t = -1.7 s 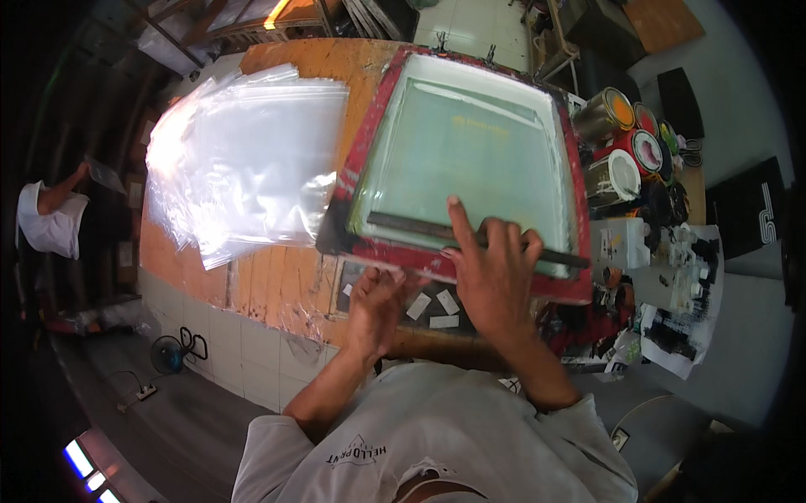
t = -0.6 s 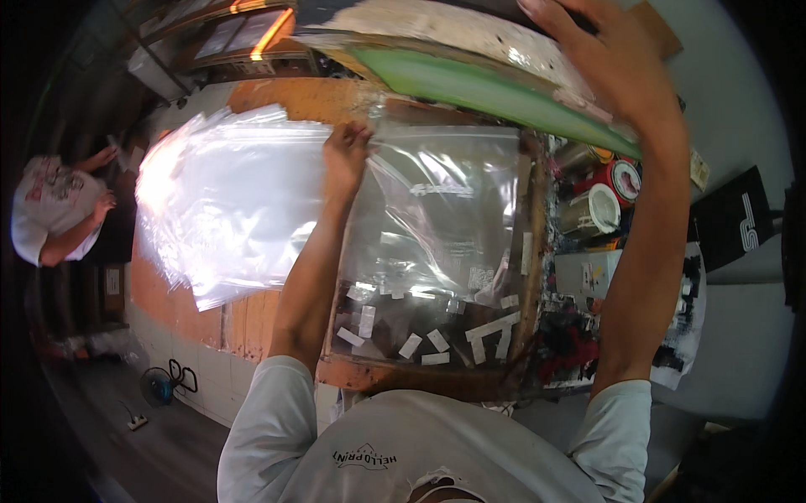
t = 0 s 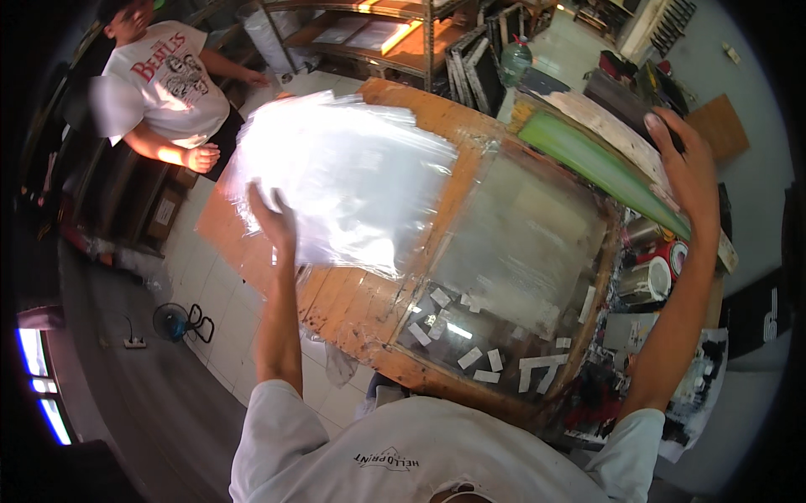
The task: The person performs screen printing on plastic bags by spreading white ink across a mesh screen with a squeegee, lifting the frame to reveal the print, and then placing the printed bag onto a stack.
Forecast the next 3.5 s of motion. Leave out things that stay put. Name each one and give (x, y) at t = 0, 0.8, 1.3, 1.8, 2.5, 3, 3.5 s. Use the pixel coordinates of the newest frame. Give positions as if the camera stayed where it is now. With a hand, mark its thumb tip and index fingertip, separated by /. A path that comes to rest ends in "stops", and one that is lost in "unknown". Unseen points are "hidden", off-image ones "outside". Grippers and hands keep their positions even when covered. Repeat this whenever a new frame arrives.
red-framed mesh printing screen: (602, 157) (650, 175) (647, 178) (644, 188) (639, 186) (638, 187) (534, 250)
long dark squeegee: (633, 107) hidden hidden hidden hidden (651, 155) (557, 242)
clear plastic zip bag: (353, 189) (518, 235) (521, 244) (525, 255) (524, 257) (530, 245) hidden
left hand: (285, 192)/(269, 182) (532, 287)/(527, 256) (520, 292)/(521, 267) (530, 311)/(534, 283) (511, 324)/(517, 296) (521, 321)/(524, 288) (459, 323)/(464, 329)
right hand: (652, 118)/(657, 114) (669, 104)/(663, 124) (669, 122)/(662, 130) (666, 124)/(657, 139) (658, 121)/(651, 146) (627, 128)/(631, 131) (556, 251)/(551, 219)

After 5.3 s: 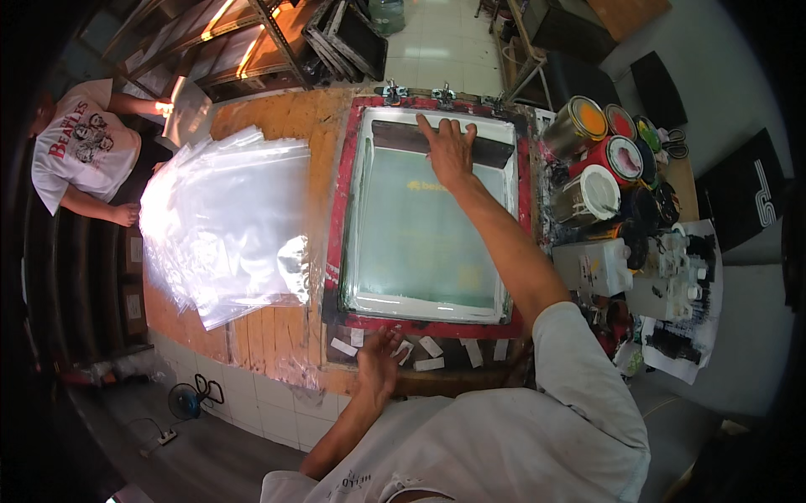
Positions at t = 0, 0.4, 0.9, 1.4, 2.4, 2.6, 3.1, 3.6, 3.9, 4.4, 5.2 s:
red-framed mesh printing screen: (429, 216) (429, 218) (417, 188) (383, 69) (423, 85) (415, 88) (481, 90) (475, 111) (471, 119) (459, 121) (432, 212)
long dark squeegee: (442, 145) (437, 260) (458, 180) (451, 113) outside (430, 8) (399, 9) (387, 34) (384, 45) (373, 46) (435, 283)
clear plastic zip bag: hidden hidden (420, 274) (426, 219) (199, 160) (199, 160) (199, 160) (199, 160) (199, 160) (199, 160) hidden
clear plastic zip bag: hidden hidden hidden hidden (241, 252) (356, 232) (448, 221) (455, 234) (453, 240) (451, 245) hidden
left hand: (377, 331)/(387, 325) (380, 333)/(381, 331) (347, 239)/(352, 224) (382, 147)/(374, 137) (344, 249)/(330, 226) (428, 243)/(409, 214) (431, 250)/(425, 224) (444, 280)/(434, 250) (441, 294)/(432, 264) (445, 295)/(436, 264) (378, 314)/(389, 315)
right hand: (433, 149)/(419, 119) (435, 264)/(411, 228) (397, 195)/(435, 130) outside/(475, 26) outside (400, 9)/(457, 8) outside/(462, 6) outside/(457, 33) (416, 11)/(463, 72) (411, 23)/(459, 71) (429, 288)/(413, 259)

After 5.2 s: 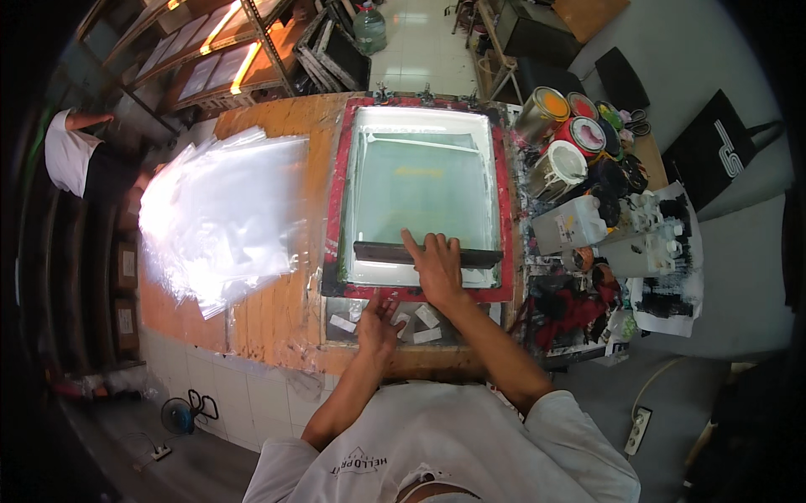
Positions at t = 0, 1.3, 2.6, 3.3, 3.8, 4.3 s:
red-framed mesh printing screen: (421, 195) (418, 194) (398, 60) (411, 66) (468, 68) (453, 80)
long dark squeegee: (427, 255) (430, 252) outside (415, 11) hidden hidden
clear plastic zip bag: hidden hidden (328, 176) (171, 90) stops
clear plastic zip bag: hidden hidden hidden (326, 198) (424, 191) (424, 202)
left hand: (375, 290)/(384, 295) (375, 298)/(376, 303) (261, 183)/(262, 183) (378, 222)/(362, 198) (449, 240)/(440, 212) (439, 269)/(430, 241)
right hand: (422, 261)/(406, 233) (426, 261)/(402, 224) outside (421, 7)/(448, 4) outside/(453, 30) (429, 12)/(440, 38)

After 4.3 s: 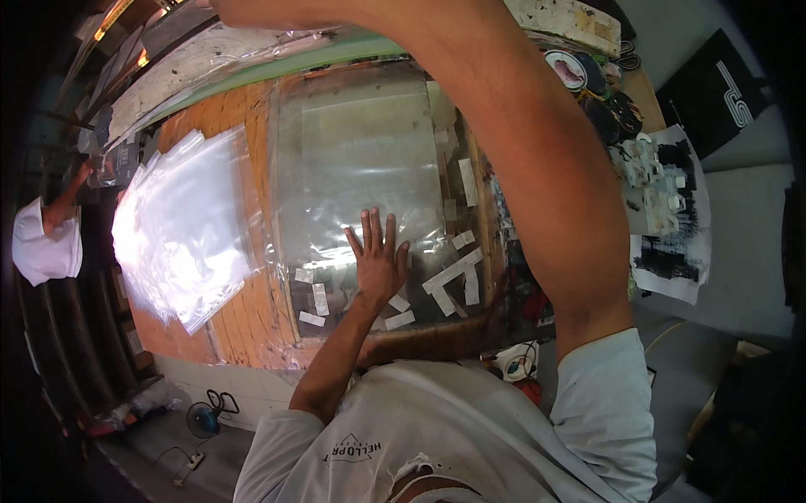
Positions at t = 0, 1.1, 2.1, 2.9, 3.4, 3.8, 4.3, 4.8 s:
red-framed mesh printing screen: (321, 44) (367, 170) (372, 171) (370, 170) (353, 167) (287, 124) (242, 26) (278, 25)
long dark squeegee: hidden (377, 133) (382, 246) (369, 96) (380, 244) (311, 90) (279, 10) outside
clear plastic zip bag: (371, 176) hidden hidden hidden hidden (301, 221) (357, 171) (211, 199)
left hand: (404, 244)/(389, 216) (344, 290)/(352, 293) (345, 286)/(354, 275) (341, 292)/(348, 294) (327, 297)/(335, 290) (247, 174)/(258, 156) (311, 116)/(307, 111) (176, 217)/(176, 215)
right hand: outside (379, 141)/(356, 121) (379, 251)/(354, 225) (363, 107)/(344, 80) (368, 255)/(341, 221) (253, 115)/(293, 51) outside outside

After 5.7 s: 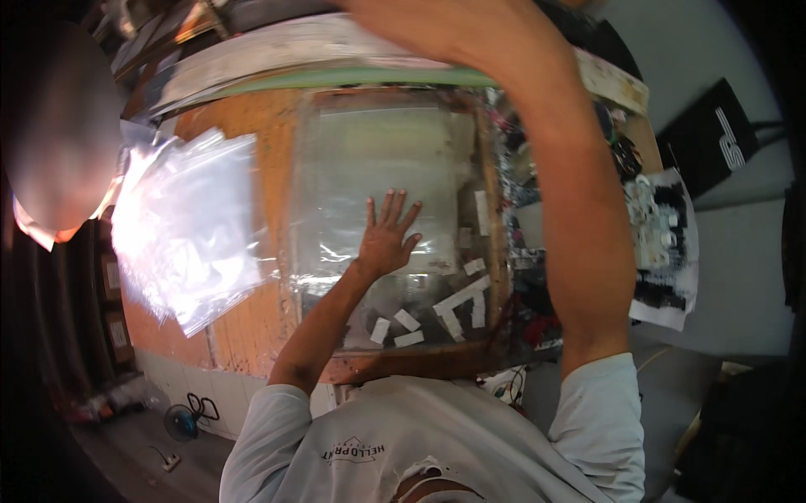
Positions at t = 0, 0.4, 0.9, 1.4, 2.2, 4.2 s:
red-framed mesh printing screen: (390, 63) (445, 61) (403, 88) (400, 178) (392, 189) (410, 53)
long dark squeegee: hidden hidden (315, 29) (412, 222) (398, 227) hidden
clear plastic zip bag: (375, 195) (389, 192) (386, 199) (392, 279) hidden (363, 192)
left hand: (419, 236)/(417, 203) (415, 251)/(405, 222) (412, 271)/(404, 244) (363, 310)/(356, 277) (362, 299)/(370, 296) (308, 126)/(305, 124)
right hand: outside/(396, 20) outside/(417, 19) outside/(401, 50) (367, 229)/(375, 181) (395, 231)/(374, 206) outside

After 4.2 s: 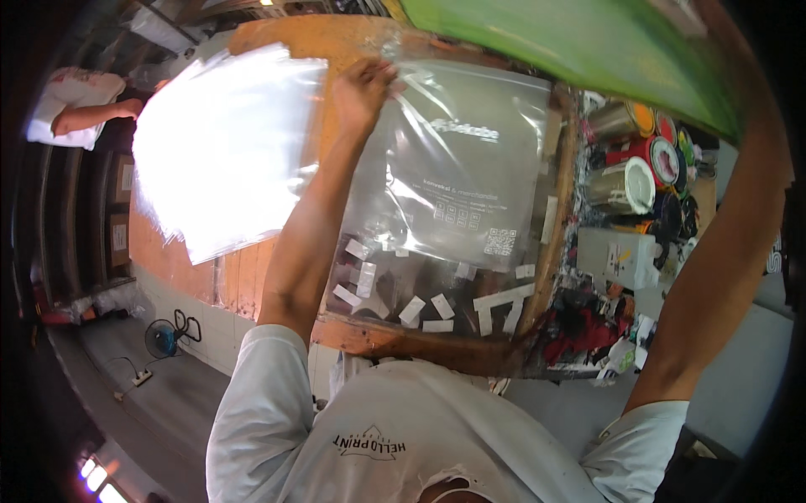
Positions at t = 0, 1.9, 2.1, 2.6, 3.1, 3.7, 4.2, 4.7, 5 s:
red-framed mesh printing screen: (579, 44) (637, 78) (622, 74) (547, 153) (472, 164) (475, 169) (474, 164) (470, 169) (470, 169)
long dark squeegee: hidden hidden hidden (580, 167) (504, 101) (471, 223) (458, 246) (495, 100) (476, 174)
clear plastic zip bag: hidden (514, 187) (512, 199) (481, 311) stops
left hand: (405, 66)/(400, 63) (469, 240)/(467, 206) (467, 254)/(468, 223) (462, 274)/(459, 230) (399, 278)/(406, 279) (406, 282)/(412, 275) (402, 270)/(409, 262) (400, 280)/(400, 279) (403, 281)/(401, 282)

